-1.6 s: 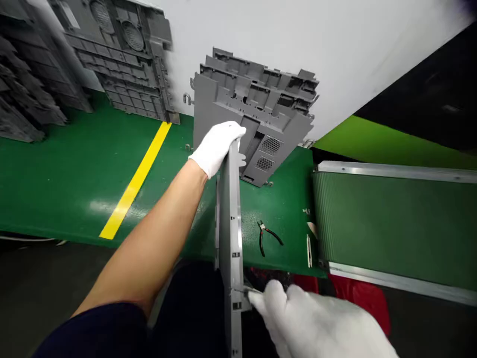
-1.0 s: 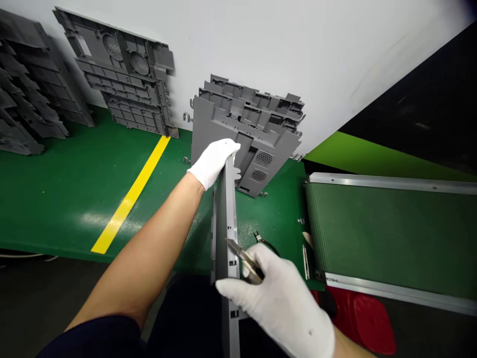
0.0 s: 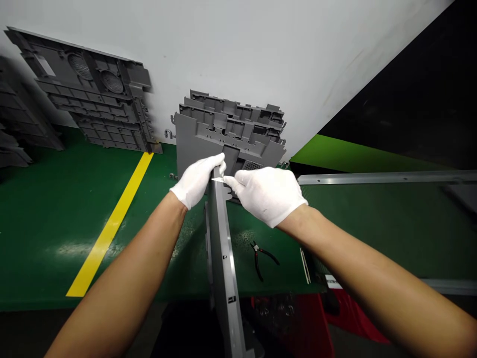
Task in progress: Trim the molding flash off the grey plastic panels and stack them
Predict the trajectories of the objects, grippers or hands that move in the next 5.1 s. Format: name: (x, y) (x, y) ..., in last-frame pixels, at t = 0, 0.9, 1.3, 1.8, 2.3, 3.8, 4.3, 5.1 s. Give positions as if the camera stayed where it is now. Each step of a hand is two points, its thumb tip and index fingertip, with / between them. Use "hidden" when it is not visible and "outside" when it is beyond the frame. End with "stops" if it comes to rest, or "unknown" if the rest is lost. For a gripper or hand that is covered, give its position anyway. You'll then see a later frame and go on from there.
grey plastic panel: (223, 261) (222, 261) (226, 235) (239, 256) (259, 287) (207, 288) (209, 288) (201, 279)
metal trimming knife: (227, 181) (229, 190) (296, 247) (346, 262) (281, 228) hidden hidden (196, 204)
left hand: (224, 153)/(221, 175) (223, 154)/(220, 175) (245, 331)/(247, 325) unknown
right hand: (223, 180)/(243, 189) (228, 186)/(249, 202) (293, 235)/(287, 258) (337, 257)/(316, 270) (270, 232)/(268, 255) unknown

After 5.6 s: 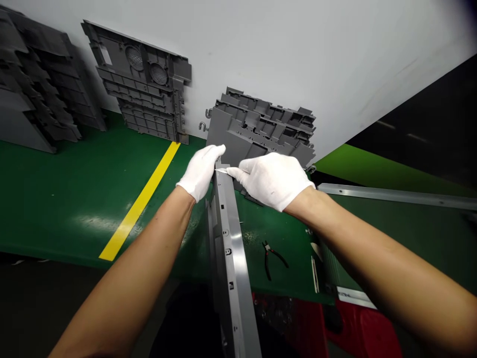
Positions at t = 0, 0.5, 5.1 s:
metal trimming knife: (230, 172) (231, 172) (268, 265)
right hand: (226, 169)/(247, 182) (227, 172)/(249, 182) (277, 263)/(269, 272)

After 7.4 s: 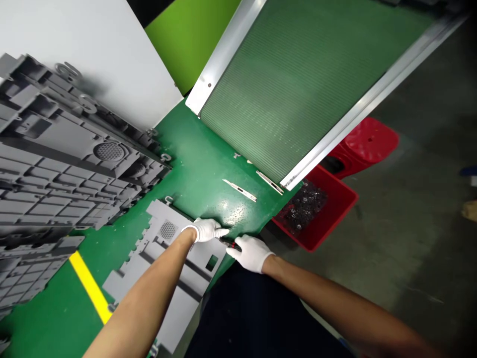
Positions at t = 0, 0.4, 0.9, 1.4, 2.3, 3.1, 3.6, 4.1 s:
grey plastic panel: (164, 278) (163, 279) (162, 283) (153, 288) (152, 271) (167, 281) (159, 274) (161, 274)
red and black cutting pliers: (232, 244) (229, 243) (230, 242) (228, 241) (266, 245) (220, 226) (187, 218) (185, 215)
left hand: (230, 232)/(216, 239) (230, 232)/(217, 239) (229, 232)/(217, 238) (227, 231)/(218, 236) (271, 222)/(269, 212) (189, 202)/(182, 209) (185, 203)/(183, 209) (184, 205)/(182, 208)
right hand: (228, 249)/(239, 249) (225, 247)/(237, 247) (227, 246)/(239, 243) (223, 245)/(237, 244) (264, 242)/(267, 260) (218, 228)/(226, 240) (182, 220)/(195, 227) (179, 219)/(196, 223)

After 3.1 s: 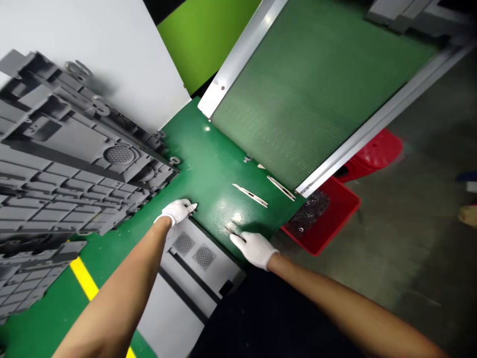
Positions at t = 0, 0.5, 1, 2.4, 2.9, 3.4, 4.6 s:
grey plastic panel: (179, 290) (171, 283) (173, 283) (176, 271) (170, 278) (164, 285) (174, 288)
red and black cutting pliers: (234, 232) (197, 223) (195, 220) (278, 243) (266, 235) (256, 243) (232, 250)
left hand: (199, 206)/(191, 213) (195, 208)/(192, 213) (194, 209)/(191, 213) (217, 268)/(219, 254) unknown
right hand: (232, 235)/(239, 246) (192, 225)/(204, 232) (190, 225)/(205, 228) (278, 244)/(278, 261) (265, 237)/(267, 251) (255, 245)/(263, 258) (228, 255)/(239, 254)

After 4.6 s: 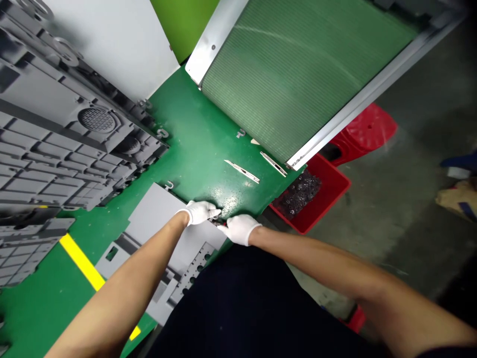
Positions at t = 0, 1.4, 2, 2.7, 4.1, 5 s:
grey plastic panel: (162, 257) (160, 254) (171, 263) (162, 261) hidden (71, 354)
red and black cutting pliers: (221, 224) (246, 223) (190, 206) (186, 200) (265, 216) (232, 210)
left hand: (222, 212)/(213, 219) (179, 172)/(170, 180) (186, 189)/(184, 196) (187, 191)/(183, 195) unknown
right hand: (217, 227)/(229, 228) (244, 225)/(251, 241) (188, 207)/(201, 215) (180, 204)/(196, 209) (260, 215)/(262, 225) (237, 177)/(235, 179)

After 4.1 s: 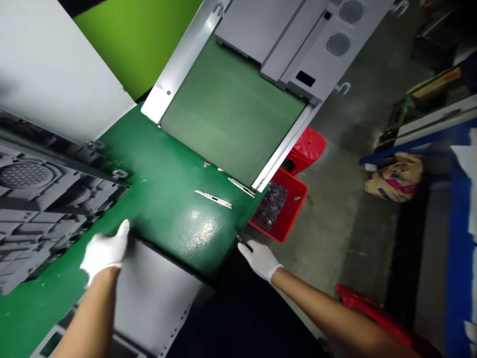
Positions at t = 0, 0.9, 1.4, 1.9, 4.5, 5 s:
metal trimming knife: (214, 198) (208, 202) (166, 232) outside outside outside
red and black cutting pliers: (244, 242) (210, 245) stops
right hand: (239, 243)/(243, 252) (211, 207)/(209, 209) (154, 248)/(167, 247) unknown

